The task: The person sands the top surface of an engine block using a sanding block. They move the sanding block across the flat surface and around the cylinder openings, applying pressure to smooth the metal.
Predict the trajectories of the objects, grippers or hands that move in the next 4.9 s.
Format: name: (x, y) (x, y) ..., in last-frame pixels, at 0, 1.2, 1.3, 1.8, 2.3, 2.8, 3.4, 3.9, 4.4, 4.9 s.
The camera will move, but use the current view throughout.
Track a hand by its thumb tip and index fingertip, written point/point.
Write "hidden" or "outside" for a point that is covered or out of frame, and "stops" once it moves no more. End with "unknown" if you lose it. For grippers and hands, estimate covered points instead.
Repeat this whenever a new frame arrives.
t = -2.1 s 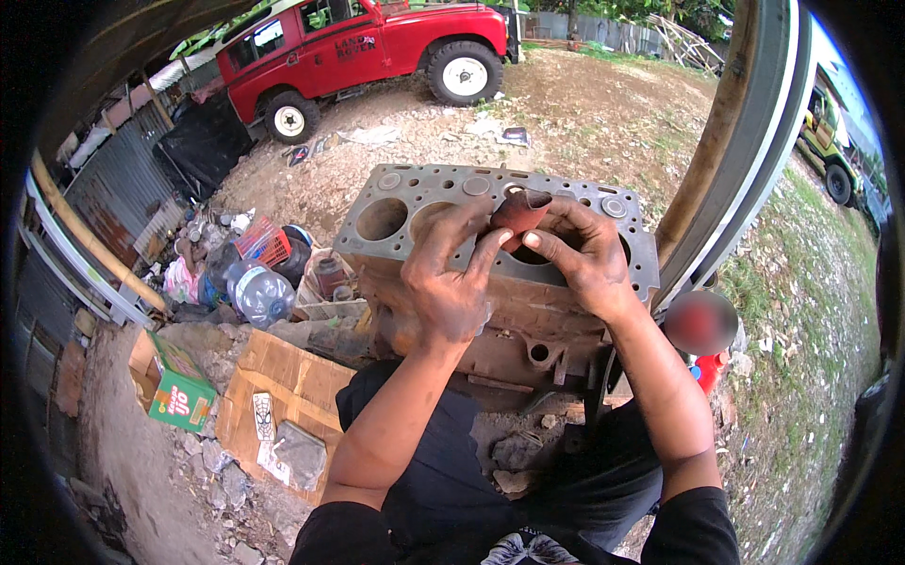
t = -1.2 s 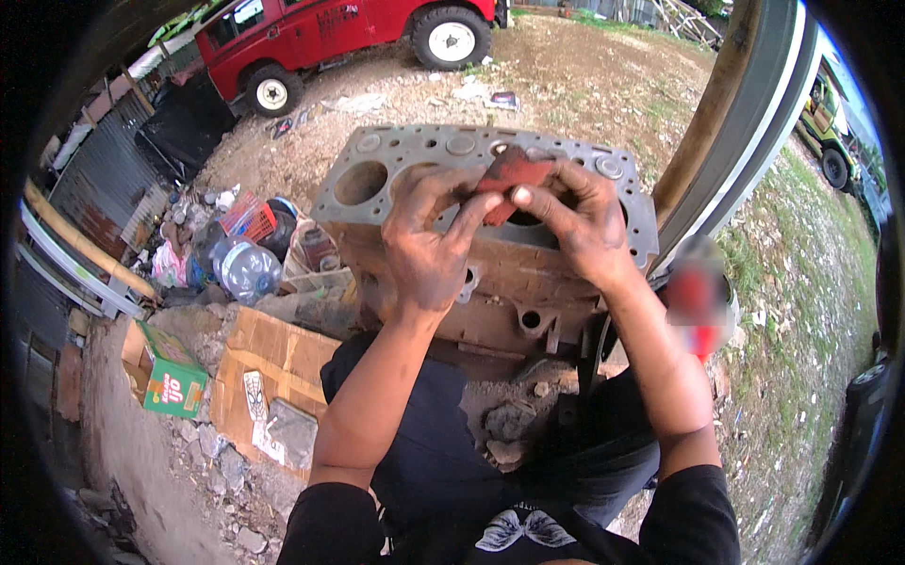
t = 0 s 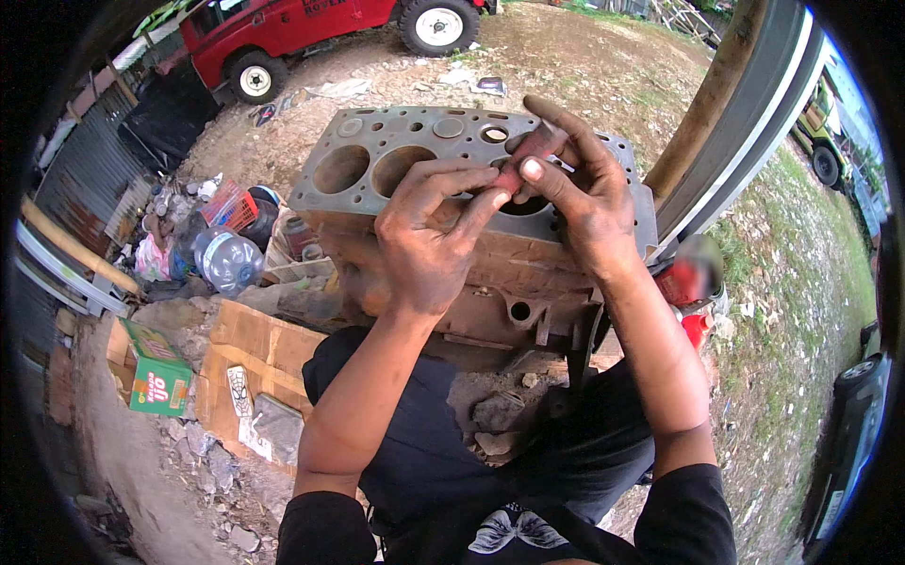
reddish-brown piece of sandpaper: (526, 157) (480, 184) (485, 195) (536, 170) (597, 136) (598, 117) (594, 124) (586, 121) (583, 129) (580, 132)
left hand: (501, 196)/(493, 177) (446, 199)/(433, 185) (441, 199)/(425, 180) (500, 202)/(482, 180) (565, 177)/(549, 163) (498, 211)/(488, 191) (517, 247)/(511, 215) (523, 258)/(518, 216) (522, 265)/(523, 217) (504, 251)/(496, 144)
right hand: (525, 163)/(521, 118) (487, 208)/(487, 164) (480, 231)/(498, 148) (558, 188)/(589, 101) (575, 144)/(577, 131) (591, 112)/(593, 120) (581, 138)/(590, 124) (575, 139)/(582, 118) (586, 127)/(582, 110) (583, 125)/(576, 100)

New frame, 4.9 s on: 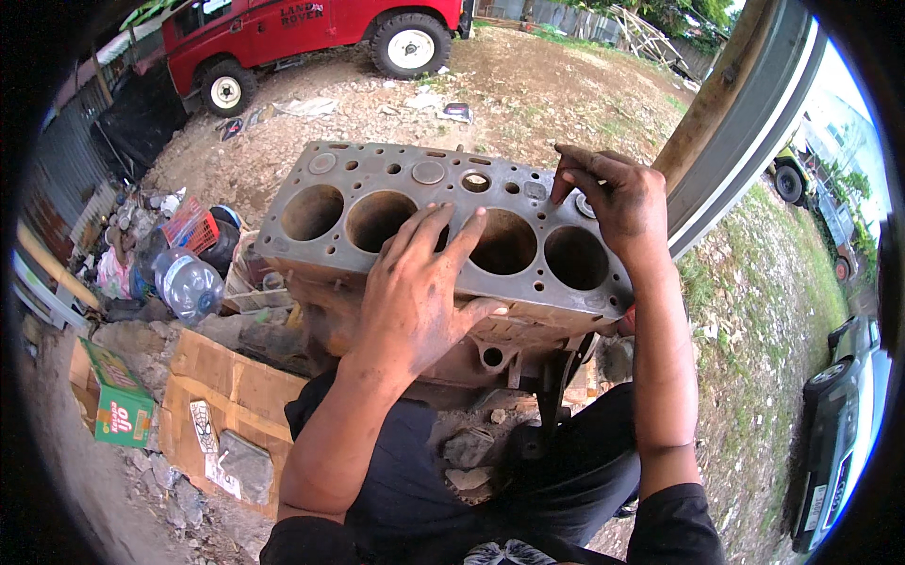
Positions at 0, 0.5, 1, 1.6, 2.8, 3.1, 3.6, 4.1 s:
reddish-brown piece of sandpaper: (563, 182) (564, 175) (560, 184) (544, 206) (499, 274) (490, 256) (485, 244) (488, 244)
left hand: (481, 306)/(480, 197) (492, 312)/(497, 208) (503, 309)/(485, 260) (496, 259)/(483, 201) (488, 258)/(476, 239) (480, 245)/(473, 224) (483, 251)/(463, 202) (475, 246)/(455, 190)
right hand: (567, 176)/(561, 148) (559, 184)/(557, 154) (566, 177)/(558, 156) (569, 201)/(573, 179) (528, 270)/(522, 240) (519, 254)/(518, 230) (500, 266)/(516, 239) (503, 270)/(518, 245)

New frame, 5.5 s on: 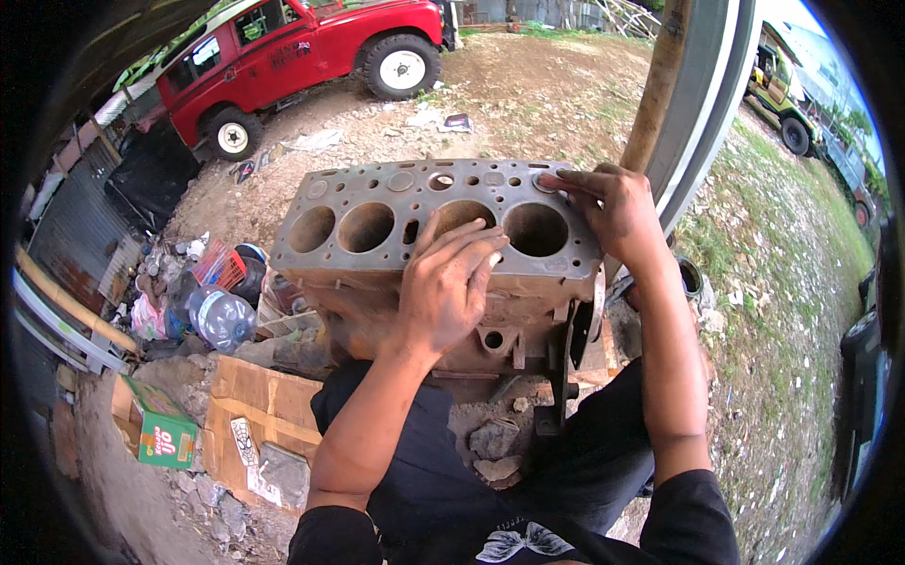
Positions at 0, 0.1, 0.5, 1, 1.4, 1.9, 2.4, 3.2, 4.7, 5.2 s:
reddish-brown piece of sandpaper: (557, 184) (555, 184) (562, 159) (435, 215) (556, 163) (574, 202) (588, 240) (588, 209) (501, 247) (526, 251)
left hand: (493, 254)/(502, 241) (492, 256)/(501, 243) (486, 258)/(500, 241) (448, 236)/(438, 234) (482, 254)/(479, 231) (502, 273)/(501, 251) (506, 275)/(502, 253) (524, 270)/(509, 249) (504, 262)/(492, 245) (499, 271)/(497, 244)
right hand: (575, 194)/(560, 176) (573, 198)/(555, 177) (579, 163)/(577, 161) (458, 238)/(467, 228) (565, 183)/(563, 160) (602, 215)/(577, 197) (619, 260)/(589, 226) (607, 229)/(590, 222) (519, 288)/(517, 235) (551, 254)/(551, 224)

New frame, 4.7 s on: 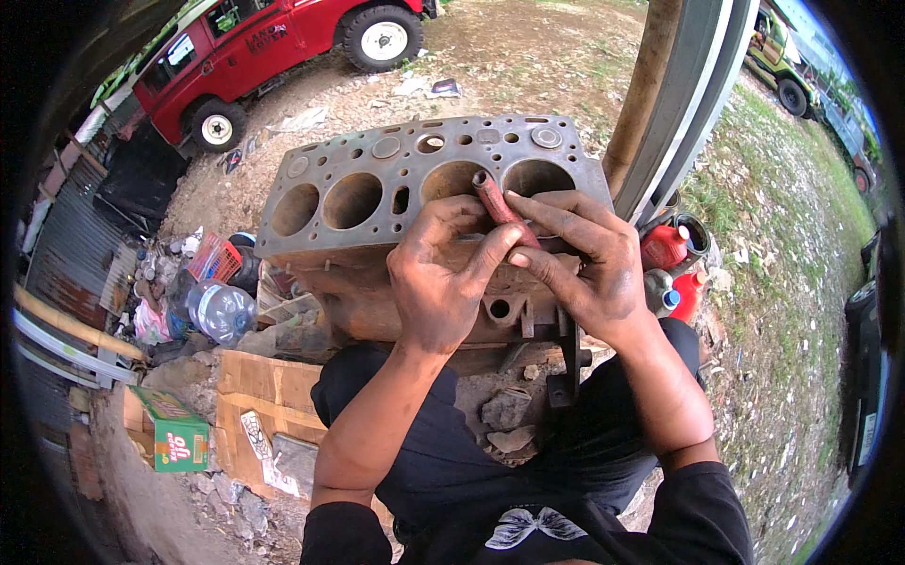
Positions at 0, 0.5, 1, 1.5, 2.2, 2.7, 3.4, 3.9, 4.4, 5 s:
reddish-brown piece of sandpaper: (501, 209) (529, 213) (544, 196) (616, 174) (568, 226) (555, 216) (517, 226) (480, 223) (460, 141) (473, 113)
left hand: (505, 226)/(490, 208) (500, 237)/(495, 206) (533, 259)/(533, 219) (532, 258)/(541, 223) (466, 219)/(453, 198) (476, 226)/(462, 202) (435, 202)/(431, 193) (378, 193)/(383, 190) (370, 194)/(383, 197) (349, 188)/(375, 189)
right hand: (524, 254)/(518, 195) (557, 214)/(555, 181) (543, 252)/(556, 174) (630, 182)/(609, 153) (576, 258)/(575, 216) (572, 248)/(571, 208) (538, 262)/(522, 212) (446, 302)/(493, 180) (423, 211)/(480, 127) (410, 175)/(467, 101)

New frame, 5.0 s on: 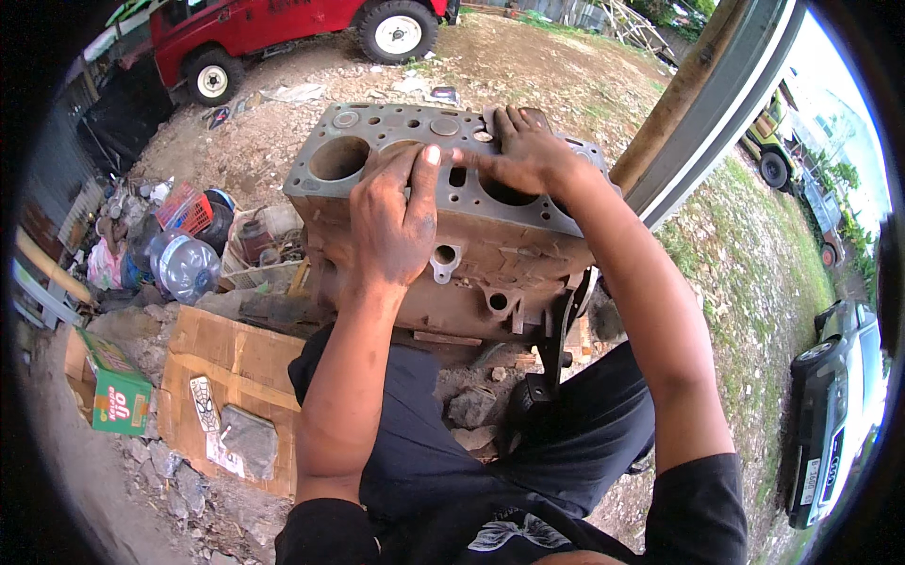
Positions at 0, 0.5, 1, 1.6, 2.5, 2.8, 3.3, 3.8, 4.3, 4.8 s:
reddish-brown piece of sandpaper: (518, 120) (490, 138) (501, 124) (484, 125) (461, 103) (443, 105) (399, 123) (382, 127) (371, 103) (355, 107)
left hand: (428, 147)/(438, 158) (392, 154)/(388, 155) (395, 158)/(391, 159) (398, 155)/(396, 157) (376, 153)/(376, 162) (368, 150)/(376, 158) (290, 154)/(311, 157) (297, 159)/(306, 155) (277, 162)/(289, 156) (256, 179)/(265, 173)
right hand: (453, 158)/(508, 108) (447, 195)/(489, 125) (453, 161)/(487, 111) (422, 173)/(466, 106) (402, 156)/(442, 100) (387, 165)/(429, 102) (366, 183)/(396, 108) (359, 198)/(374, 119) (328, 165)/(364, 99) (313, 170)/(347, 100)

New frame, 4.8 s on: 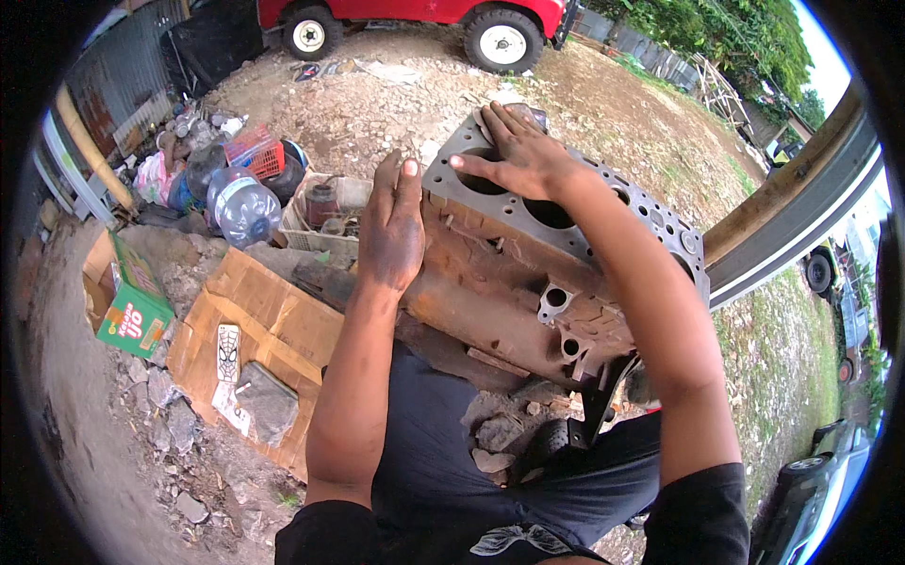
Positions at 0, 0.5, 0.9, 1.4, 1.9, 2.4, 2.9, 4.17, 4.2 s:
reddish-brown piece of sandpaper: (509, 120) (501, 131) (494, 140) (497, 119) (496, 133) (498, 148) (528, 123) (648, 259) (649, 261)
left hand: (403, 158)/(400, 151) (393, 152)/(402, 144) (395, 157)/(403, 152) (412, 154)/(413, 155) (391, 159)/(404, 162) (411, 154)/(412, 160) (412, 159)/(424, 169) (616, 274)/(610, 231) (617, 276)/(612, 233)

